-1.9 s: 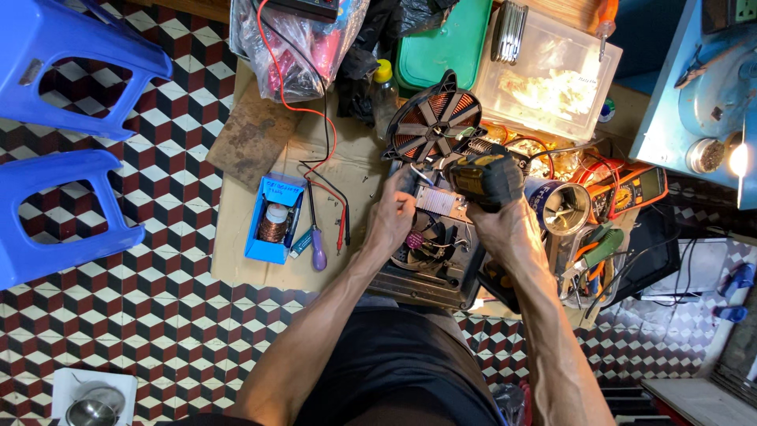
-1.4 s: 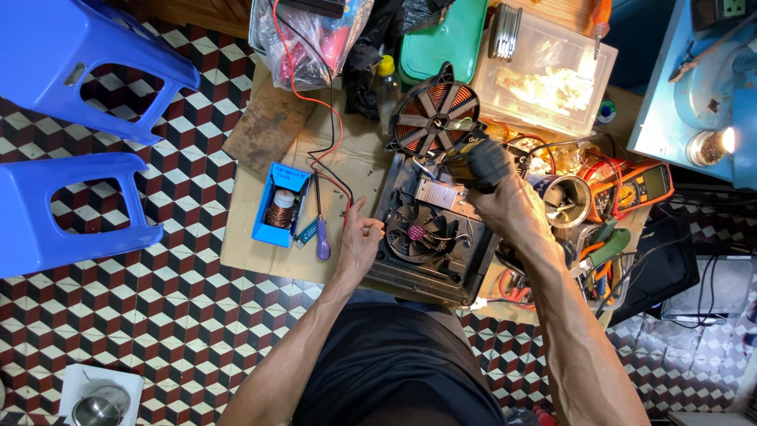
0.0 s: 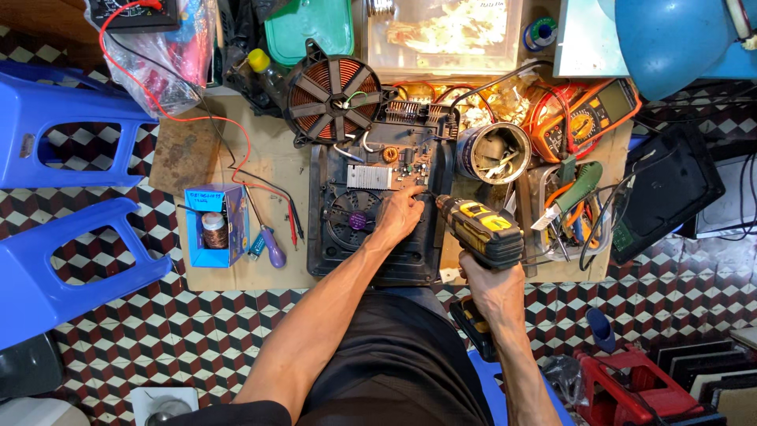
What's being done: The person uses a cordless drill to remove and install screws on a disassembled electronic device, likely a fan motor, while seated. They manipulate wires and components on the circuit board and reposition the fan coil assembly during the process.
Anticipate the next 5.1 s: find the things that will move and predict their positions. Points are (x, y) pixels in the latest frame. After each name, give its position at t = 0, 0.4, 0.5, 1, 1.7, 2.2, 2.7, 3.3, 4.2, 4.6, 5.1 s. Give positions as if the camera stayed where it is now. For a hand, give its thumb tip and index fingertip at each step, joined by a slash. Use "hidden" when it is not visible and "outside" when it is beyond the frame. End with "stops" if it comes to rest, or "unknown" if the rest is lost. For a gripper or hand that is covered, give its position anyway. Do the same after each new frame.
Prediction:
yellow and black cordless drill: (483, 231) (485, 231) (483, 231) (485, 234) (485, 234) (482, 237) (481, 221) (474, 208) (465, 205) (488, 158) (492, 154)
left hand: (420, 202)/(420, 187) (425, 203)/(420, 190) (424, 202)/(418, 191) (425, 203)/(418, 192) (424, 204)/(418, 192) (427, 203)/(422, 191) (423, 173)/(423, 164) (421, 178)/(421, 163) (428, 170)/(447, 177) (379, 183)/(373, 160) (345, 187)/(327, 165)
right hand: (466, 254)/(467, 245) (467, 254)/(467, 247) (466, 255)/(467, 251) (466, 258)/(467, 253) (467, 259)/(467, 251) (465, 263)/(471, 253) (459, 249)/(467, 240) (454, 233)/(463, 223) (456, 229)/(468, 215) (473, 194)/(474, 174) (477, 185)/(483, 165)

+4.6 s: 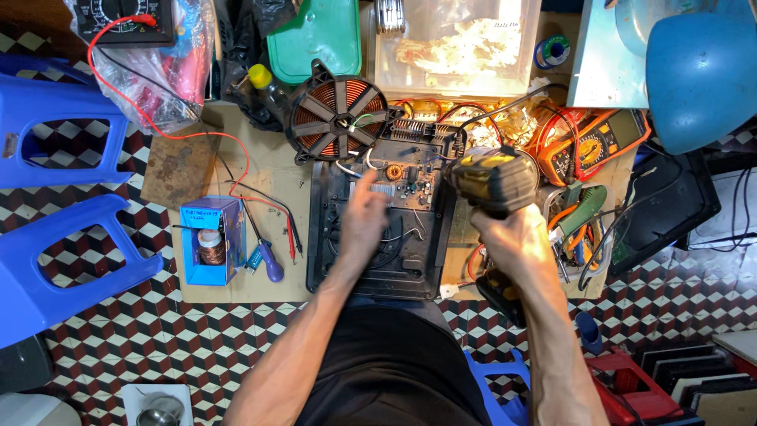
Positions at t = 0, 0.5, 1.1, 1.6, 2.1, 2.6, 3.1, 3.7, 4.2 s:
yellow and black cordless drill: (493, 179) (495, 176) (490, 177) (487, 175) (489, 175) (487, 174) (487, 164) (525, 321) (523, 370)
left hand: (380, 196)/(374, 170) (345, 196)/(327, 172) (350, 198)/(336, 176) (351, 197)/(337, 175) (353, 197)/(339, 175) (353, 198)/(339, 175) (355, 195)/(342, 172) (384, 210)/(385, 186) (384, 215)/(390, 184)
right hand: (477, 215)/(478, 193) (481, 205)/(487, 183) (477, 204)/(483, 182) (476, 203)/(482, 179) (476, 203)/(482, 179) (474, 203)/(487, 181) (483, 195)/(500, 189) (492, 316)/(506, 298) (483, 346)/(493, 337)

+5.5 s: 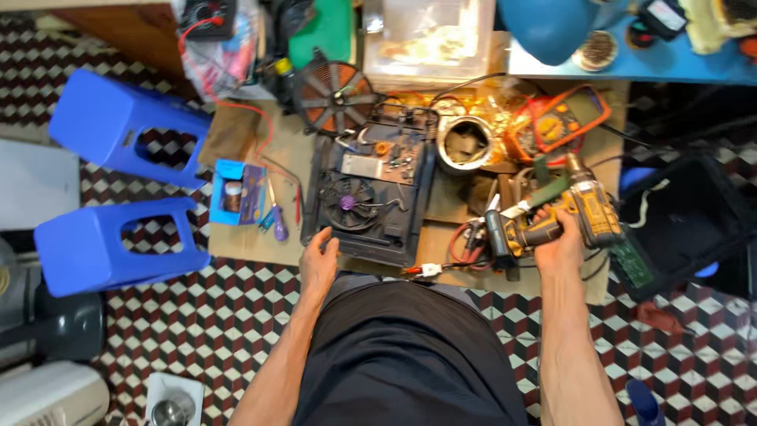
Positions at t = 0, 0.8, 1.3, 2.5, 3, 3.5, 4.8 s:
yellow and black cordless drill: (590, 211) (583, 217) (583, 217) (583, 217) (583, 217) (583, 217) (609, 229)
left hand: (334, 239)/(328, 228) (342, 214)/(345, 205) (347, 203)/(351, 195) (356, 197)/(358, 186) (356, 200)/(357, 187) (356, 200)/(357, 186) (356, 188)/(352, 175)
right hand: (556, 207)/(556, 200) (502, 252)/(510, 244) (420, 207)/(429, 208) (414, 212)/(415, 210) (413, 219)/(414, 218) (409, 218)/(410, 215) (575, 242)/(600, 244)

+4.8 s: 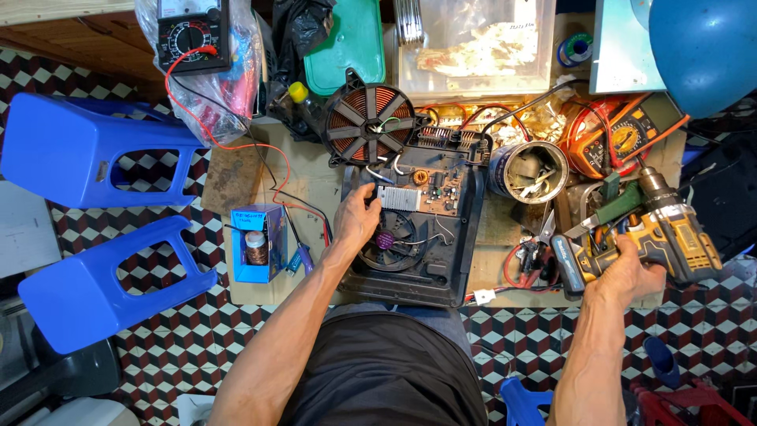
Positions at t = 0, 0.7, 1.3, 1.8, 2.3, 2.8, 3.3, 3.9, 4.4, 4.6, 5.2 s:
yellow and black cordless drill: (675, 237) (717, 343) (463, 245) (433, 225) (432, 226) (401, 206) (399, 211) (429, 218) (432, 199) (424, 194) (413, 196)
left hand: (377, 200)/(369, 184) (380, 198)/(386, 191) (395, 197)/(397, 184) (399, 199)/(399, 186) (400, 199)/(401, 185) (409, 200)/(406, 185) (408, 202)/(404, 184) (410, 200)/(406, 186) (407, 196)/(400, 192) (405, 197)/(400, 192) (410, 194)/(409, 194)
right hand: (621, 238)/(645, 236) (651, 325)/(687, 329) (460, 268)/(473, 242) (437, 249)/(446, 236) (439, 253)/(450, 234) (412, 230)/(421, 205) (417, 234)/(428, 216) (433, 247)/(452, 232) (438, 222)/(455, 205) (429, 212)/(448, 193) (427, 216)/(445, 195)

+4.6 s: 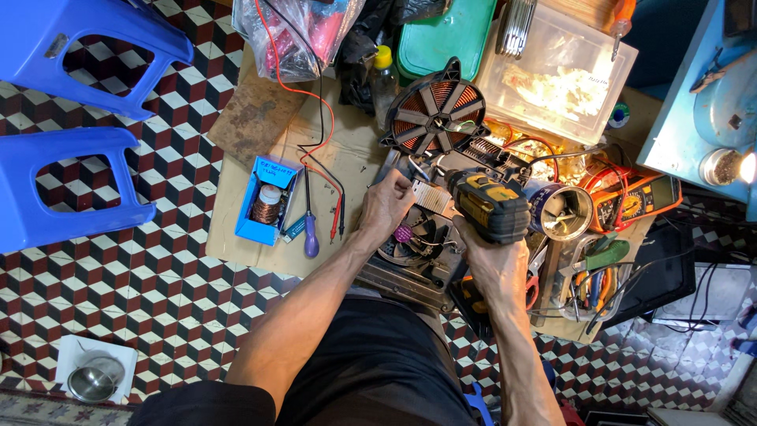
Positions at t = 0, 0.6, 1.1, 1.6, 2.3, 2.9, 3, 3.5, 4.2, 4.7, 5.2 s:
yellow and black cordless drill: (487, 206) (471, 204) (487, 196) (490, 190) (496, 191) (504, 201) (510, 208) (536, 258) (534, 287) (543, 318) (542, 350)
left hand: (411, 192)/(407, 186) (417, 191)/(414, 191) (419, 191)/(417, 189) (421, 180)/(419, 182) (419, 177)/(417, 176) (418, 177)/(416, 177) (418, 175)/(415, 174) (410, 174)/(408, 175) (410, 169)/(429, 173) (401, 185)/(407, 181) (428, 222)/(437, 208)
right hand: (456, 219)/(472, 205) (449, 221)/(466, 206) (462, 218)/(475, 205) (459, 206)/(475, 199) (457, 205)/(475, 204) (466, 218)/(483, 216) (473, 222)/(482, 220) (493, 263)/(498, 249) (495, 291)/(498, 272) (499, 316)/(500, 299) (503, 339)/(508, 327)

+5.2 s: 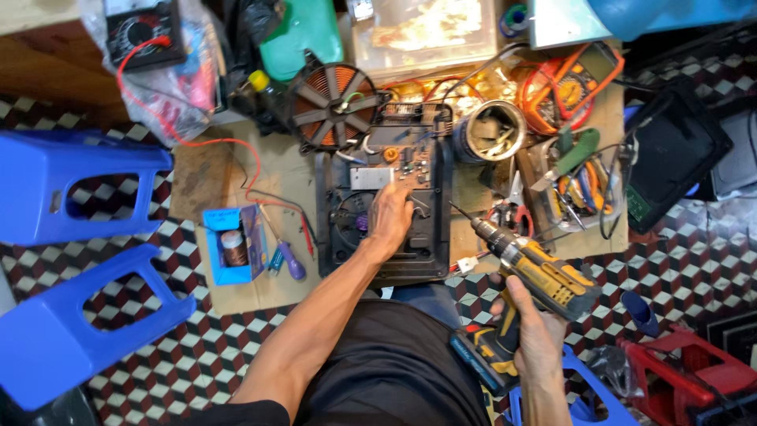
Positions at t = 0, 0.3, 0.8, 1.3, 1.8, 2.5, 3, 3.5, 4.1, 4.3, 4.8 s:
yellow and black cordless drill: (542, 272) (575, 267) (614, 174) (597, 165) (608, 157) (608, 157) (608, 157) (608, 157) (608, 157) (608, 157) (597, 153)
left hand: (408, 204)/(410, 188) (402, 200)/(406, 190) (344, 202)/(350, 198) (329, 200)/(328, 199) (342, 188)/(343, 192) (357, 189)/(353, 199) (356, 185)/(350, 193) (355, 186)/(350, 190) (353, 186)/(348, 190) (355, 185)/(350, 191) (340, 193)/(346, 181)
right hand: (511, 281)/(515, 267) (549, 272)/(542, 259) (592, 177)/(578, 167) (567, 175)/(574, 168) (435, 203)/(438, 197) (410, 202)/(413, 199) (410, 205)/(411, 201) (407, 204)/(406, 201) (431, 212)/(430, 209) (446, 216)/(446, 207) (567, 186)/(566, 193)

